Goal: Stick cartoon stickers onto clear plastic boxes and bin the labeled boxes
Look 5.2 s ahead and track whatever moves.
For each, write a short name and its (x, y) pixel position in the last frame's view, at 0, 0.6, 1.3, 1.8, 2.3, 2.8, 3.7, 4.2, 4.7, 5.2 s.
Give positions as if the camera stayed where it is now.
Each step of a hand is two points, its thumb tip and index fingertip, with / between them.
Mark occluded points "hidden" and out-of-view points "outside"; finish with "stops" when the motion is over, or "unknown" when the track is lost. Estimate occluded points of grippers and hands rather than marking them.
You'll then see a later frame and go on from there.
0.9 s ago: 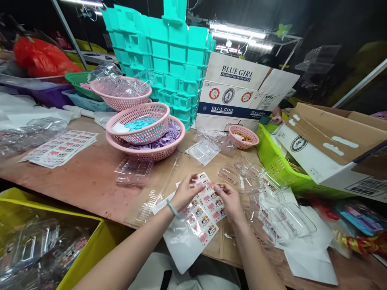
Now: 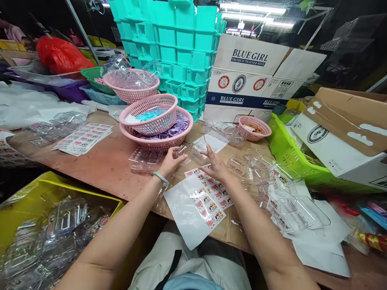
partly used white sticker sheet: (193, 209) (193, 209) (193, 209) (193, 209) (193, 209) (193, 209) (195, 210) (188, 204) (189, 200) (196, 200)
clear plastic box: (191, 155) (203, 187) (199, 195) (199, 194) (199, 195) (199, 192) (278, 181) (277, 177) stops
cartoon sticker: (206, 153) (222, 182) (207, 196) (207, 196) (206, 197) (203, 195) (276, 183) (272, 180) stops
left hand: (189, 157)/(182, 150) (195, 193)/(195, 174) (193, 197)/(195, 182) (194, 197)/(195, 183) (193, 197)/(195, 183) (198, 195)/(193, 185) (183, 196)/(178, 190) (182, 190)/(187, 184) (190, 197)/(194, 191) (199, 197)/(202, 190)
right hand: (199, 168)/(208, 142) (211, 190)/(222, 174) (205, 196)/(207, 202) (203, 195)/(206, 202) (203, 195)/(205, 201) (209, 193)/(215, 203) (267, 185)/(282, 177) (204, 187)/(203, 187) (197, 202)/(196, 193) (204, 204)/(204, 193)

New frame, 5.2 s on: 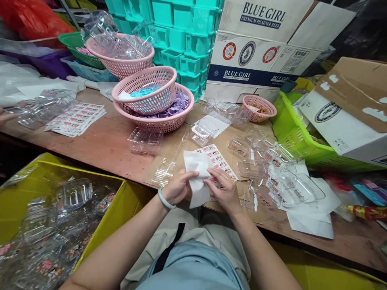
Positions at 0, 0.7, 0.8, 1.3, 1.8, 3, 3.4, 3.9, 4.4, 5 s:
partly used white sticker sheet: (199, 177) (205, 184) (207, 183) (205, 182) (205, 186) stops
clear plastic box: (207, 126) (207, 126) (207, 126) (207, 126) (207, 126) (214, 128) (204, 155) (208, 168) (207, 170) (213, 171)
cartoon sticker: hidden hidden (218, 175) (256, 165) (215, 164) (231, 135) (239, 154) (213, 173) (210, 174) (214, 174)
left hand: (202, 173)/(205, 167) (207, 177)/(207, 170) (207, 177)/(208, 171) (197, 173)/(192, 159) (211, 163)/(212, 165) (196, 129)/(202, 137) (202, 159)/(198, 150) (198, 165)/(201, 163) (198, 165)/(201, 164) (210, 174)/(205, 163)
right hand: (207, 180)/(207, 171) (215, 175)/(213, 174) (217, 173)/(214, 174) (261, 163)/(260, 164) (215, 167)/(214, 165) (219, 136)/(228, 136) (237, 154)/(236, 156) (214, 173)/(216, 179) (210, 175)/(212, 179) (216, 173)/(234, 163)

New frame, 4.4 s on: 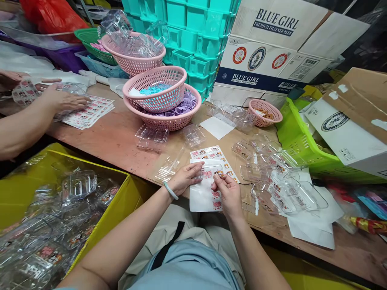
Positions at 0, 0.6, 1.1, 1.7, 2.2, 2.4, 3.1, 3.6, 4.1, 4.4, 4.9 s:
partly used white sticker sheet: (207, 188) (207, 188) (211, 187) (206, 178) (201, 177) (202, 174) (207, 182) stops
clear plastic box: (211, 170) (217, 171) (249, 136) (245, 141) stops
clear plastic box: hidden hidden hidden hidden hidden hidden hidden (223, 111) (212, 124) (212, 143) (210, 177)
cartoon sticker: (215, 174) (218, 175) (250, 137) hidden hidden hidden hidden hidden hidden hidden hidden
cartoon sticker: hidden hidden (222, 185) (218, 182) (216, 184) (218, 185) (255, 166) (216, 153) (224, 122) (225, 147) (213, 177)
cartoon sticker: hidden hidden (224, 205) (216, 202) stops
left hand: (203, 165)/(206, 164) (214, 174)/(209, 163) (201, 159)/(200, 154) (198, 161)/(200, 155) (201, 170)/(204, 168) (207, 174)/(211, 172) (199, 175)/(186, 157) (200, 159)/(201, 155) (196, 150)/(196, 145) (206, 150)/(202, 140) (205, 175)/(207, 168)
right hand: (215, 175)/(216, 179) (220, 174)/(238, 165) (247, 138)/(255, 131) (220, 169)/(220, 156) (206, 188)/(210, 174) (208, 184)/(212, 174) (251, 173)/(251, 163) (216, 156)/(213, 159) (209, 126)/(218, 121) (218, 148)/(227, 141) (214, 175)/(215, 182)

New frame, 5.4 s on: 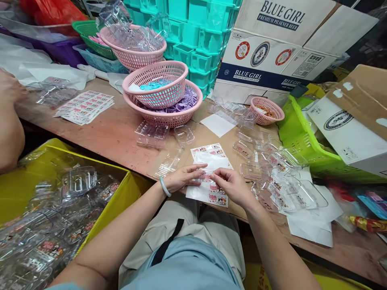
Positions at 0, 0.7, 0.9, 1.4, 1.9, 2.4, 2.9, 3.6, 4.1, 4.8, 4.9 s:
partly used white sticker sheet: (208, 180) (208, 180) (208, 180) (214, 177) (212, 182) (212, 179) (222, 170) (225, 169) (218, 162) stops
clear plastic box: (208, 175) (218, 176) (223, 179) (272, 140) (266, 140) stops
cartoon sticker: (210, 176) (221, 178) (226, 183) (275, 143) hidden hidden hidden hidden hidden hidden hidden
cartoon sticker: hidden hidden hidden (222, 189) (218, 195) (222, 191) (227, 186) (230, 188) (254, 189) (197, 125) (199, 128)
cartoon sticker: (218, 200) (218, 200) (218, 200) (221, 199) hidden hidden hidden hidden (230, 180) hidden hidden
left hand: (203, 171)/(208, 166) (215, 178)/(212, 166) (221, 179)/(222, 165) (215, 175)/(212, 168) (214, 205)/(215, 212) (211, 201)/(214, 202) (224, 192)/(224, 189) (233, 191)/(231, 188) (226, 196)/(238, 219) (183, 152)/(186, 153) (177, 147)/(182, 148)
right hand: (211, 175)/(214, 183) (221, 179)/(237, 162) (233, 181)/(231, 166) (262, 147)/(277, 136) (222, 214)/(215, 202) (218, 208)/(215, 198) (224, 202)/(227, 194) (231, 196)/(229, 192) (249, 194)/(252, 186) (190, 129)/(197, 121) (191, 131)/(198, 123)

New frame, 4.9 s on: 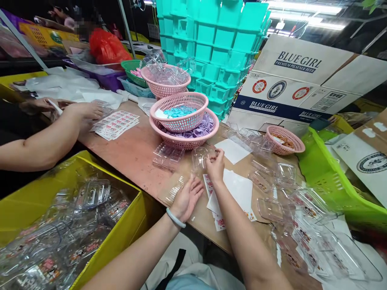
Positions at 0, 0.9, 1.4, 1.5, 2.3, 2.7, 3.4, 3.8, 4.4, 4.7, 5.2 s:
partly used white sticker sheet: (231, 193) (231, 193) (231, 193) (231, 193) (231, 193) (231, 193) (235, 195) (225, 220) (224, 216) (225, 210) (224, 208)
clear plastic box: (202, 160) (218, 205) (220, 210) (220, 209) (222, 205) (264, 235) (324, 239) hidden hidden hidden hidden
cartoon sticker: (215, 154) (225, 208) (224, 212) (224, 211) (223, 207) (268, 239) hidden hidden hidden hidden hidden
cartoon sticker: hidden hidden hidden hidden hidden hidden (239, 208) (232, 238) hidden hidden hidden
left hand: (192, 174)/(197, 174) (215, 193)/(221, 195) (216, 196)/(223, 199) (217, 197)/(224, 199) (220, 206)/(218, 195) (235, 218)/(240, 208) (222, 191)/(219, 192) (213, 239)/(206, 248) (227, 247)/(226, 233) (233, 238)/(232, 227) (237, 238)/(239, 227)
right hand: (207, 157)/(214, 149) (229, 207)/(228, 210) (226, 209)/(226, 212) (226, 209)/(226, 212) (238, 210)/(249, 201) (282, 245)/(283, 225) (298, 234)/(314, 229) (237, 262)/(230, 245) (229, 258)/(233, 237) (234, 244)/(230, 230) (239, 241)/(237, 227)

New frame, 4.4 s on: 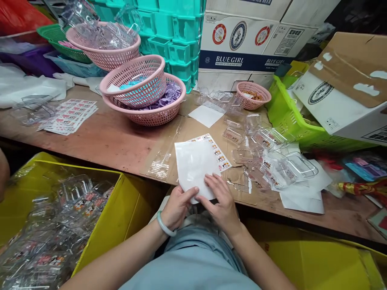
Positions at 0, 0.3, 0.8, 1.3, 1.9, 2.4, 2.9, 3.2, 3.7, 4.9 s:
partly used white sticker sheet: (197, 168) (197, 163) (197, 162) (199, 162) (229, 157) stops
clear plastic box: hidden hidden hidden hidden hidden (226, 97) (225, 108) (214, 129) (192, 154) (235, 116)
cartoon sticker: hidden hidden hidden (214, 176) (228, 155) (234, 147) (272, 128) (240, 118) (214, 140) (301, 121)
left hand: (199, 187)/(201, 180) (203, 180)/(205, 174) (207, 179)/(211, 172) (211, 179)/(214, 172) (213, 175)/(216, 179) (233, 140)/(232, 144) (219, 110)/(221, 109) (205, 135)/(205, 125) (182, 151)/(191, 149) (233, 116)/(229, 121)
right hand: (204, 195)/(205, 180) (208, 185)/(203, 176) (211, 181)/(209, 173) (213, 180)/(210, 174) (231, 164)/(230, 157) (242, 150)/(239, 150) (250, 139)/(271, 129) (225, 138)/(243, 116) (210, 157)/(213, 136) (266, 135)/(297, 122)

